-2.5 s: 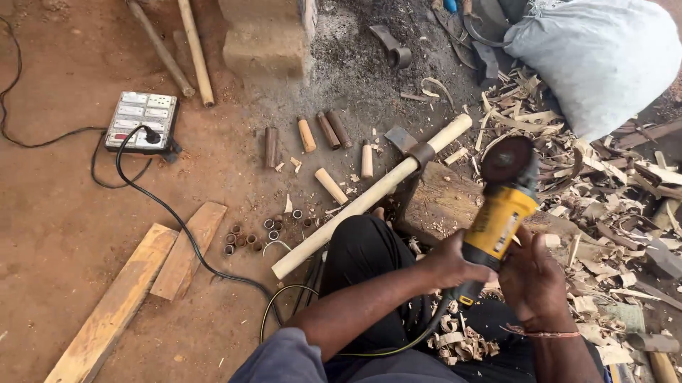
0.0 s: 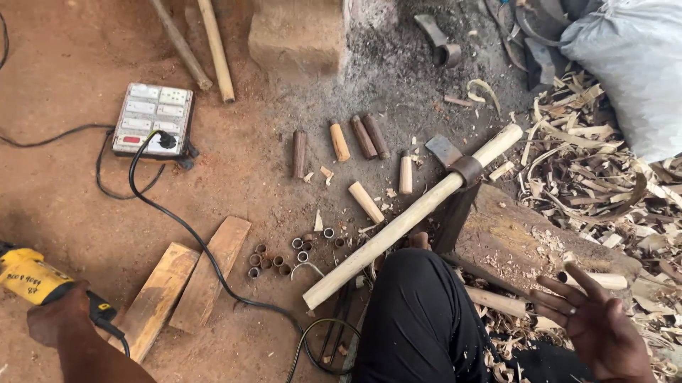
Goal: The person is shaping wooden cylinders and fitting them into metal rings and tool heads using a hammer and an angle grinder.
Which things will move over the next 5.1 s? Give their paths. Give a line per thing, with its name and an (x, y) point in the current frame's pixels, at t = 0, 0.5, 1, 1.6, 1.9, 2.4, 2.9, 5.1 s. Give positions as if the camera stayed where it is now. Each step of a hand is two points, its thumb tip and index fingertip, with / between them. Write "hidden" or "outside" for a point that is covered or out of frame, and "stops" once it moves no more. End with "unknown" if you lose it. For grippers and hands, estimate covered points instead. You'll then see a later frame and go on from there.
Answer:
yellow and black angle grinder: (37, 281) hidden hidden (144, 306) (144, 306) (144, 306) (144, 306) hidden
pale wooden handle with metal ring: (496, 301) (496, 301) (496, 301) (460, 287) (522, 299) (524, 258) (497, 275) (465, 190)
pale wooden handle with metal ring: (597, 280) (597, 280) (597, 280) (597, 280) (597, 280) (577, 293) (551, 289) (585, 249)
right hand: (611, 296)/(569, 268) (647, 265)/(565, 229) outside/(669, 311) (567, 306)/(585, 278) (563, 307)/(571, 289) (557, 306)/(570, 292) (560, 296)/(552, 287) unknown

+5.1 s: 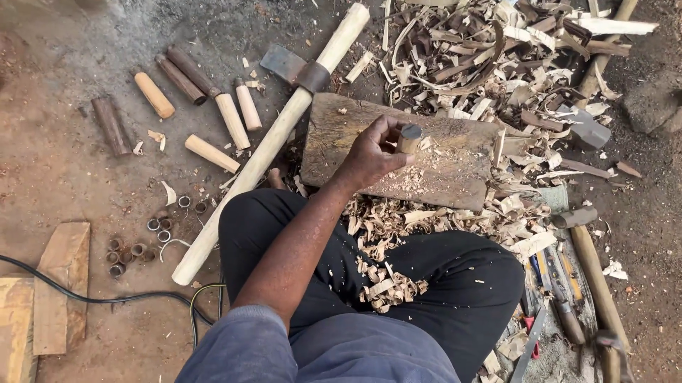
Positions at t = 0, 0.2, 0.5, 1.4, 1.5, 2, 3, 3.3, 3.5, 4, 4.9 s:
pale wooden handle with metal ring: (407, 143) (398, 140) (393, 156) (360, 144) (361, 146) (355, 150) (357, 147) stops
adze hammer with wooden handle: hidden (625, 345) (549, 266) (459, 227) (452, 225) (422, 221) (436, 218) (426, 221) (439, 221) (428, 222) (429, 218)
left hand: (414, 161)/(406, 133) (413, 160)/(400, 133) (409, 163)/(400, 134) (386, 136)/(388, 130) (387, 129)/(391, 140) (390, 140)/(388, 152) (390, 140)/(390, 151) (390, 140)/(388, 151) (389, 139)/(386, 150) (393, 142)/(390, 153) (398, 140)/(388, 152)

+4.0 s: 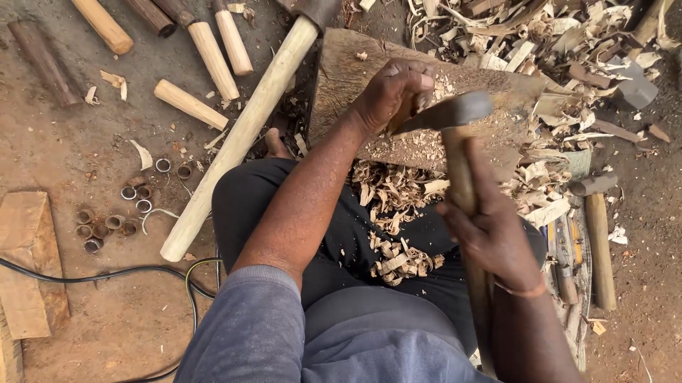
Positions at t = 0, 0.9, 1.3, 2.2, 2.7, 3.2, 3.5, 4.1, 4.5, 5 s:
pale wooden handle with metal ring: (403, 106) (410, 106) (407, 107) (402, 35) outside (433, 62) (409, 102) stops
adze hammer with wooden handle: (465, 197) (466, 191) (489, 196) (474, 174) (489, 164) (480, 160) (482, 175) (467, 167) (472, 165) (474, 201)
left hand: (428, 83)/(421, 96) (438, 81)/(419, 95) (437, 73)/(426, 88) outside outside (450, 43)/(432, 72) (441, 52)/(437, 70) (430, 52)/(427, 67) (434, 46)/(424, 69) (422, 45)/(424, 70)
right hand: (443, 208)/(476, 138) (449, 204)/(478, 136) (459, 200)/(498, 130) (452, 198)/(484, 136) (418, 204)/(432, 143) (479, 160)/(508, 114) (489, 154)/(488, 130) (458, 203)/(487, 163) (462, 197)/(483, 145) (460, 214)/(492, 152)

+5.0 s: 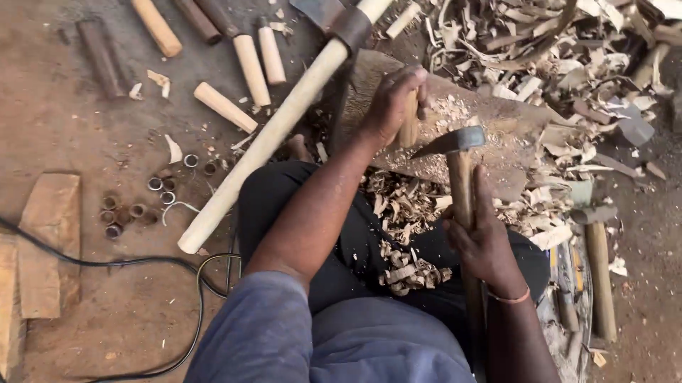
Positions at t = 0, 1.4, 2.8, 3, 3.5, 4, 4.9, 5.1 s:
pale wooden handle with metal ring: (409, 115) (409, 126) (412, 129) stops
adze hammer with wooden handle: (464, 207) (465, 200) (456, 201) (492, 198) (508, 207) (492, 202) (463, 203) (502, 194)
left hand: (421, 70)/(423, 92) (428, 100)/(416, 109) (423, 103)/(420, 111) (427, 98)/(423, 109) (437, 103)/(426, 113) (435, 92)/(427, 105) (436, 99)/(423, 111) (431, 96)/(422, 106)
right hand: (451, 219)/(479, 164) (452, 218)/(474, 157) (456, 219)/(473, 156) (472, 220)/(504, 153) (485, 220)/(523, 151) (469, 213)/(498, 153) (458, 212)/(478, 148) (482, 212)/(516, 143)

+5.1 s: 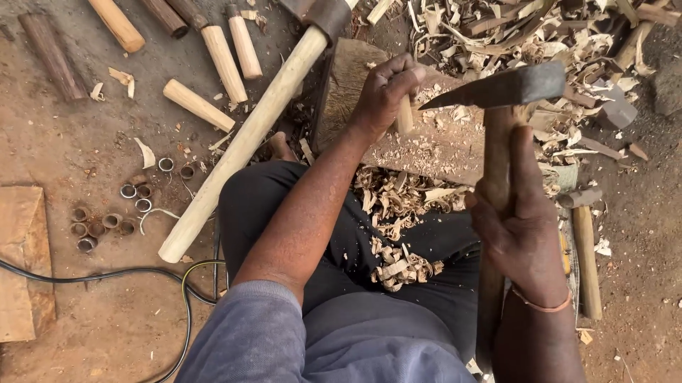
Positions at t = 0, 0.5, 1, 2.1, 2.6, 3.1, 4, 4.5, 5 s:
adze hammer with wooden handle: (497, 183) (465, 193) (469, 190) (481, 195) (486, 184) (494, 192) (494, 191) (468, 190) (451, 193)
left hand: (420, 73)/(411, 84) (423, 77)/(417, 89) (426, 79)/(417, 92) (436, 81)/(427, 89) (428, 69)/(423, 82) (424, 63)/(416, 83) (419, 62)/(415, 81) (426, 69)/(419, 89) (418, 72)/(418, 86)
right hand: (475, 201)/(514, 128) (453, 209)/(478, 145) (455, 206)/(484, 139) (468, 209)/(496, 146) (467, 207)/(505, 138) (473, 205)/(512, 136) (478, 201)/(517, 132) (458, 200)/(484, 136) (444, 202)/(466, 142)

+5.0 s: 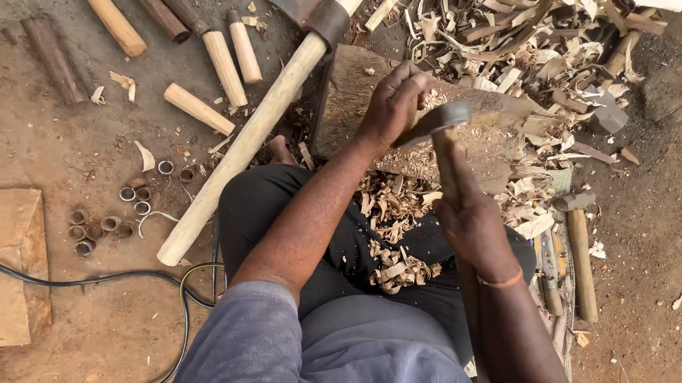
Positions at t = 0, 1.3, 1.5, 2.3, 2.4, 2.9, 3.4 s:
pale wooden handle with metal ring: (408, 115) (406, 106) (402, 103) (392, 98) (392, 100) (408, 113) (382, 103)
adze hammer with wooden handle: (452, 196) (451, 193) (468, 195) (468, 202) (467, 203) (480, 199) (468, 165)
left hand: (419, 75)/(418, 89) (431, 78)/(414, 88) (420, 66)/(410, 66) (415, 59)/(401, 52) (420, 65)/(401, 55) (422, 125)/(421, 101) (383, 122)/(395, 91)
right hand: (445, 205)/(468, 145) (448, 201)/(469, 140) (453, 209)/(475, 151) (448, 210)/(482, 155) (447, 210)/(482, 156) (464, 206)/(498, 152) (460, 169)/(480, 121)

